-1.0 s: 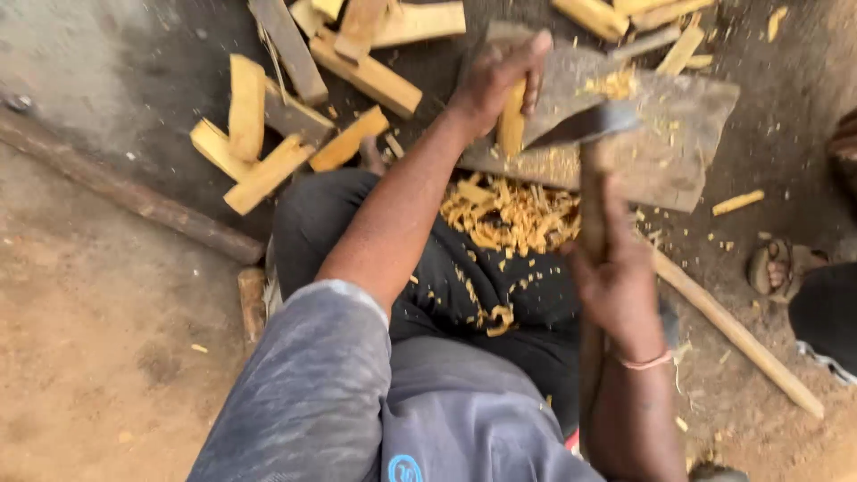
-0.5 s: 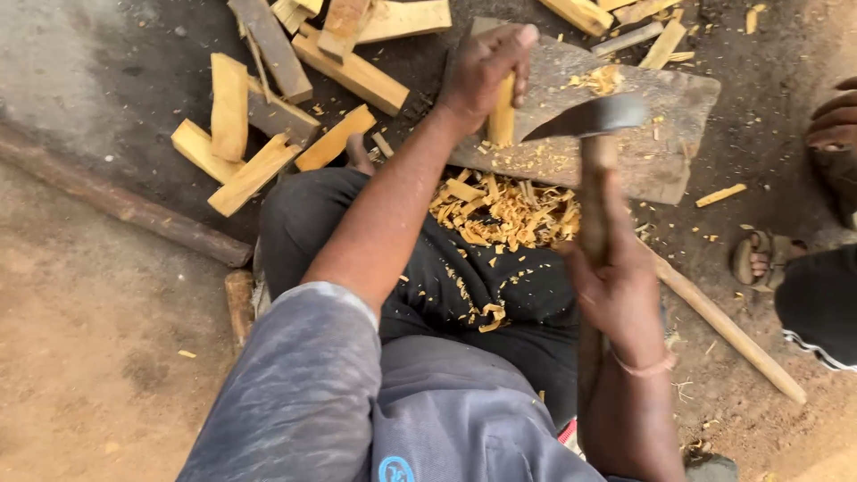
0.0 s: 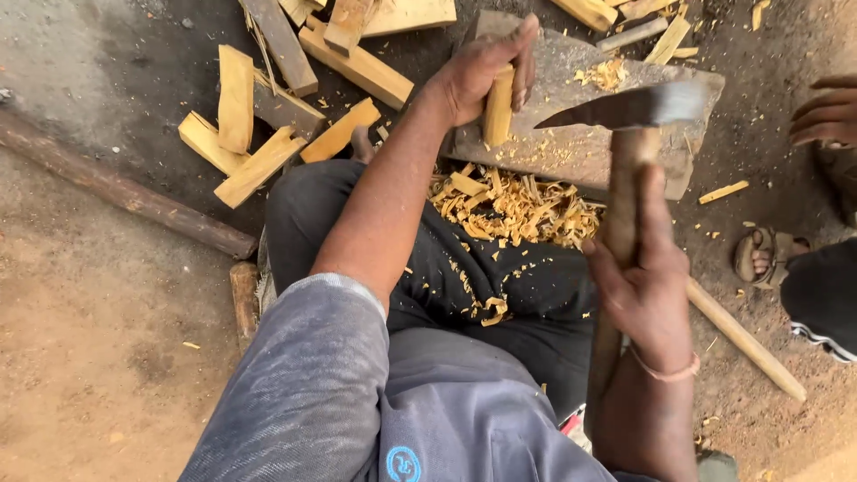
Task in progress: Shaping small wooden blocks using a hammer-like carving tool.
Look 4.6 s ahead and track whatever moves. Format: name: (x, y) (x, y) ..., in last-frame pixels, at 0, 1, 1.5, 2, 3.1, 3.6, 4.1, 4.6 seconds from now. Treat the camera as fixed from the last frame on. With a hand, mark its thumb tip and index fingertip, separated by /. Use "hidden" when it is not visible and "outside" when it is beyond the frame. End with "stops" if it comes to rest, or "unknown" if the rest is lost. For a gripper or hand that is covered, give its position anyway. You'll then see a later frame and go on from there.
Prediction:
adze with wooden handle: (632, 161) (604, 170) (602, 161) (603, 157) (620, 172) (625, 170) (634, 176) (582, 168)
rounded yellow wooden peg: (498, 107) (506, 98) outside outside outside hidden hidden hidden
left hand: (531, 33)/(516, 87) (525, 36)/(529, 50) outside (507, 44)/outside (551, 140)/(554, 101) outside outside outside
right hand: (594, 248)/(653, 169) (580, 241)/(621, 174) (578, 235)/(618, 166) (575, 233)/(616, 167) (582, 240)/(638, 178) (586, 235)/(642, 175) (598, 231)/(651, 171) (560, 226)/(600, 167)

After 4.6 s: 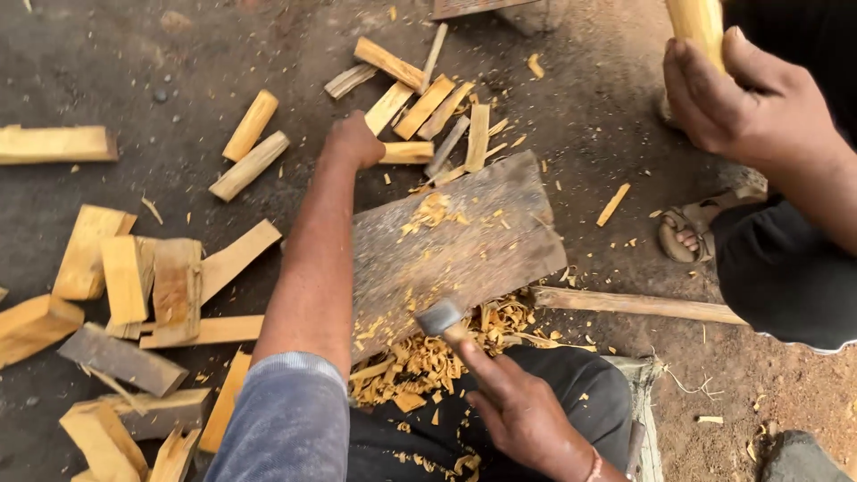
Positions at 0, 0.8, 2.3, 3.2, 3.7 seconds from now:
adze with wooden handle: (458, 339) (450, 344) (463, 322) (443, 297) (462, 328)
rectangular yellow wooden block: (214, 331) (214, 331) (214, 331) (173, 292) (229, 330)
left hand: (373, 147)/(357, 123) (270, 292)/(241, 236) outside/(435, 481) (260, 293)/(258, 279) (247, 340)/(216, 304)
right hand: (475, 399)/(468, 338) (464, 408)/(459, 349) (475, 382)/(483, 323) (459, 367)/(470, 300) (473, 384)/(481, 321)

